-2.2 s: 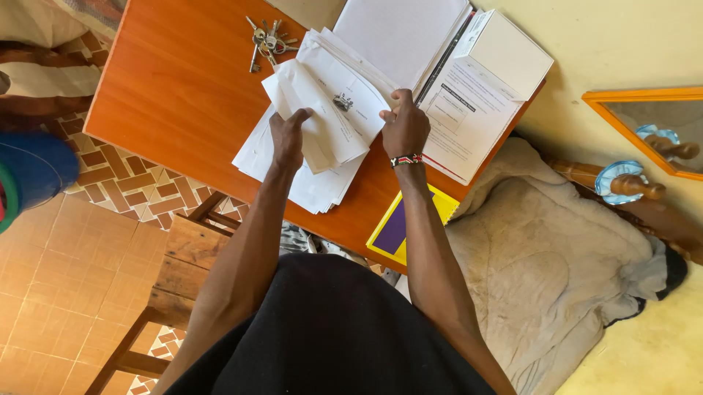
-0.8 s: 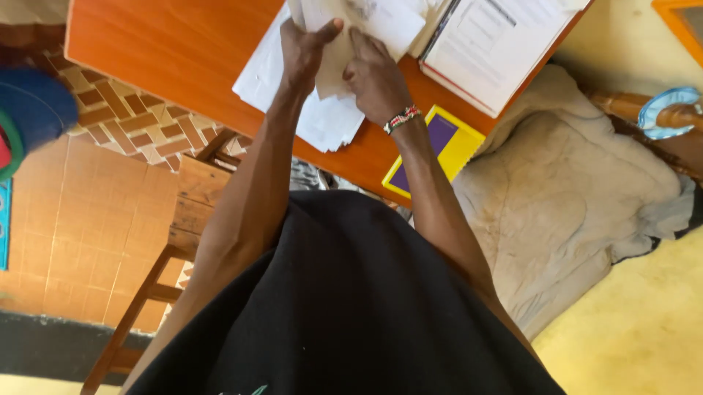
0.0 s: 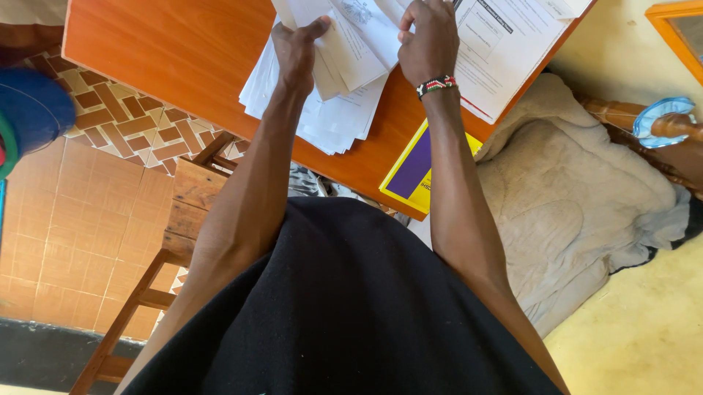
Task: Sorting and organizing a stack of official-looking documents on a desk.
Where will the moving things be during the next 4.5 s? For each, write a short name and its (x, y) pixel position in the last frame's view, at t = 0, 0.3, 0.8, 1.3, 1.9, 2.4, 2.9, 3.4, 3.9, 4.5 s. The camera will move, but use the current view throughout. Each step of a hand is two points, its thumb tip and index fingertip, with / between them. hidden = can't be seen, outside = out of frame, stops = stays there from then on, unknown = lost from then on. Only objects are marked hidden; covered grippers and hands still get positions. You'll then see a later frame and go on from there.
stack of white documents: (341, 57) (337, 53) (339, 54) (337, 58) (328, 58) (336, 62) (329, 66) (334, 64) (332, 67) (325, 67)
left hand: (324, 24)/(322, 14) (317, 6)/(320, 8) (319, 33)/(314, 23) (319, 37)/(314, 24) (304, 24)/(316, 21) (325, 41)/(328, 28) (330, 37)/(328, 32) (326, 40)/(323, 27) (320, 41)/(319, 32) (310, 51)/(308, 41)
right hand: (404, 31)/(410, 30) (356, 74)/(358, 72) (402, 33)/(416, 7) (403, 34)/(405, 25) (352, 92)/(351, 93) (383, 42)/(398, 9) (332, 73)/(346, 42) (374, 64)/(382, 58) (376, 54)/(386, 41) (376, 57)/(397, 37)

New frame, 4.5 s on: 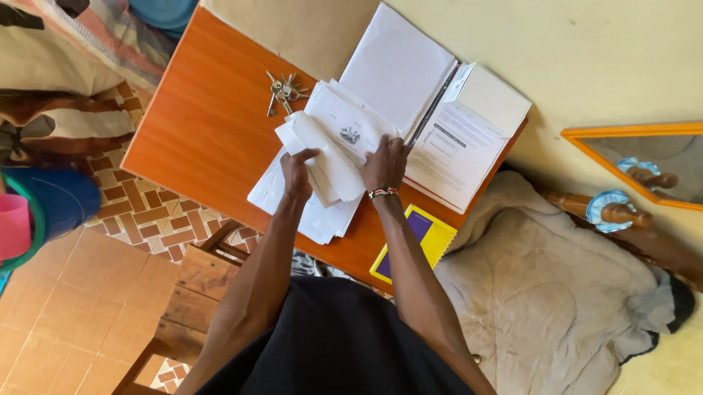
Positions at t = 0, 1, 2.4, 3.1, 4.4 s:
right hand: (368, 154)/(385, 139) (373, 155)/(382, 135) (361, 163)/(372, 141) (337, 188)/(341, 178) (341, 186)/(347, 180)

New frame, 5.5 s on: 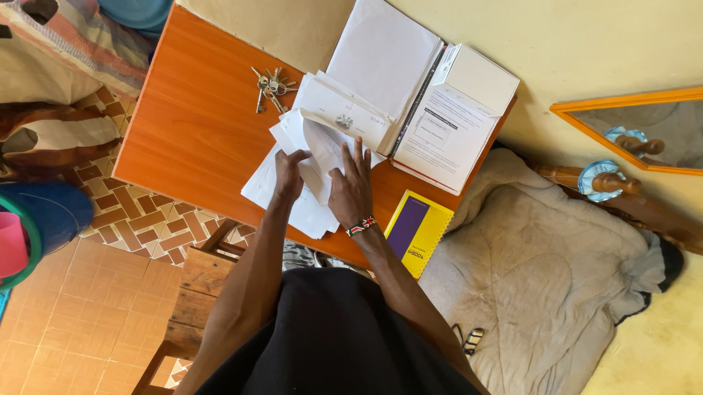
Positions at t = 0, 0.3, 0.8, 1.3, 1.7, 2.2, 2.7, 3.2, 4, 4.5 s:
stack of white documents: (319, 156) (320, 154) (324, 156) (324, 160) (325, 158) (327, 157) (339, 170) (339, 152) (328, 151) (326, 152)
creased white letter with crest: hidden hidden (334, 123) (337, 128) (351, 130) (385, 107) (251, 56) (191, 145) (196, 133) (196, 133)
left hand: (307, 153)/(312, 145) (310, 152)/(313, 141) (311, 153)/(313, 145) (310, 156)/(313, 147) (314, 154)/(317, 148) (315, 157)/(318, 149) (332, 167)/(337, 162) (320, 154)/(321, 153) (312, 146)/(311, 145) (297, 134)/(299, 136)
right hand: (336, 176)/(334, 179) (342, 174)/(342, 168) (362, 165)/(364, 157) (368, 161)/(374, 156) (388, 145)/(398, 140) (442, 107)/(446, 96) (374, 42)/(384, 43) (259, 112)/(264, 88) (355, 176)/(359, 165) (348, 180)/(351, 176)

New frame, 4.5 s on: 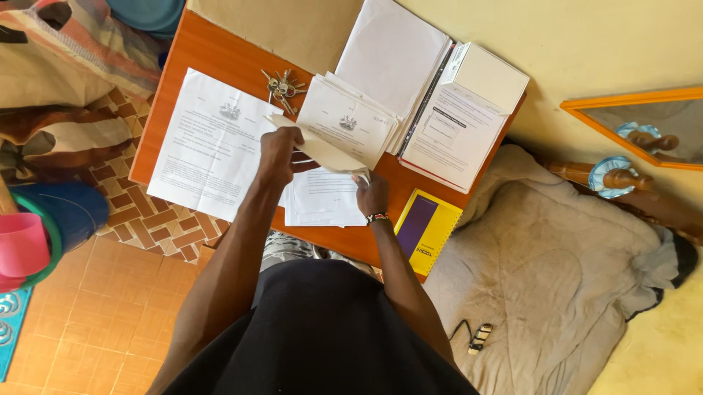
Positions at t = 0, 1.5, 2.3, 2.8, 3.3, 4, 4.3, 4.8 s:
stack of white documents: (332, 150) (309, 155) (312, 151) (319, 148) (315, 151) (313, 155) (311, 154) (308, 159)
left hand: (300, 135)/(304, 136) (298, 149)/(301, 143) (310, 148)/(307, 136) (320, 143)/(319, 135) (319, 163)/(327, 155) (308, 150)/(311, 145) (303, 154)/(304, 148) (295, 160)/(295, 155)
right hand: (354, 177)/(357, 174) (334, 177)/(337, 170) (347, 127)/(357, 104) (362, 127)/(365, 127) (333, 177)/(331, 157) (355, 130)/(360, 109) (358, 125)/(365, 112) (362, 118)/(366, 116)

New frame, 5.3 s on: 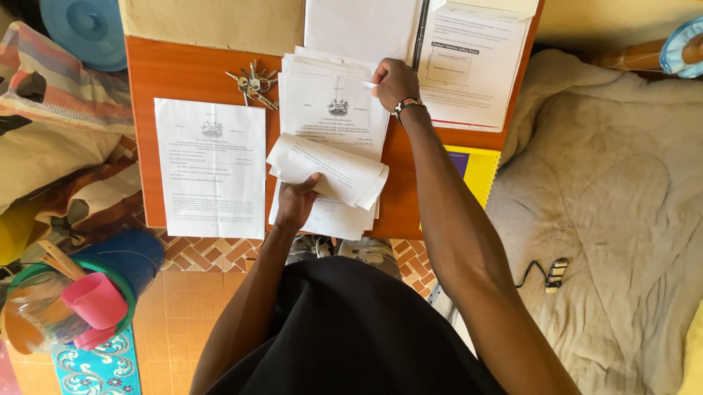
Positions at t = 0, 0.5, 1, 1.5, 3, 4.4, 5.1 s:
left hand: (317, 175)/(313, 160) (317, 175)/(308, 156) (319, 175)/(307, 157) (318, 176)/(308, 158) (319, 176)/(309, 161) (320, 159)/(321, 150) (317, 149)/(325, 144)
right hand: (377, 90)/(379, 86) (374, 90)/(378, 85) (376, 90)/(379, 85) (376, 91)/(379, 86) (375, 93)/(379, 87) (336, 122)/(337, 107) (330, 175)/(324, 146)

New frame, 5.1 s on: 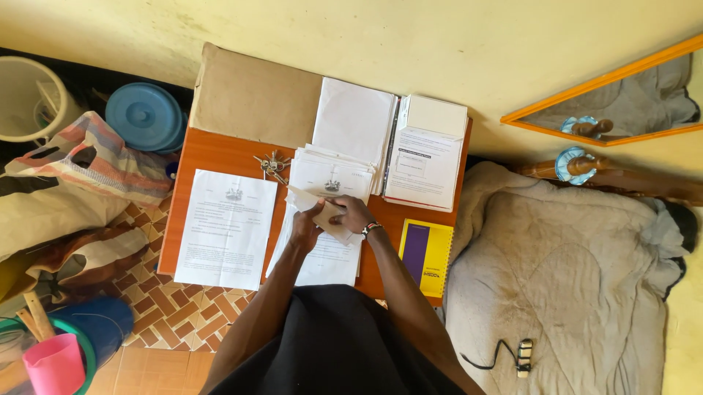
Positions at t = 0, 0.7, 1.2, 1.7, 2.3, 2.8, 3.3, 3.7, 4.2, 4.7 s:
left hand: (320, 200)/(326, 200) (320, 212)/(315, 201) (317, 222)/(309, 213) (318, 221)/(309, 212) (322, 216)/(315, 208) (320, 214)/(313, 205) (319, 210)/(317, 206) (318, 209)/(318, 206) (311, 219)/(310, 216) (312, 218)/(310, 215)
right hand: (329, 222)/(325, 200) (369, 186)/(357, 187) (357, 183)/(357, 186) (359, 185)/(357, 182) (360, 185)/(358, 185) (362, 184)/(359, 180) (357, 184)/(355, 184) (355, 180)/(354, 175) stops

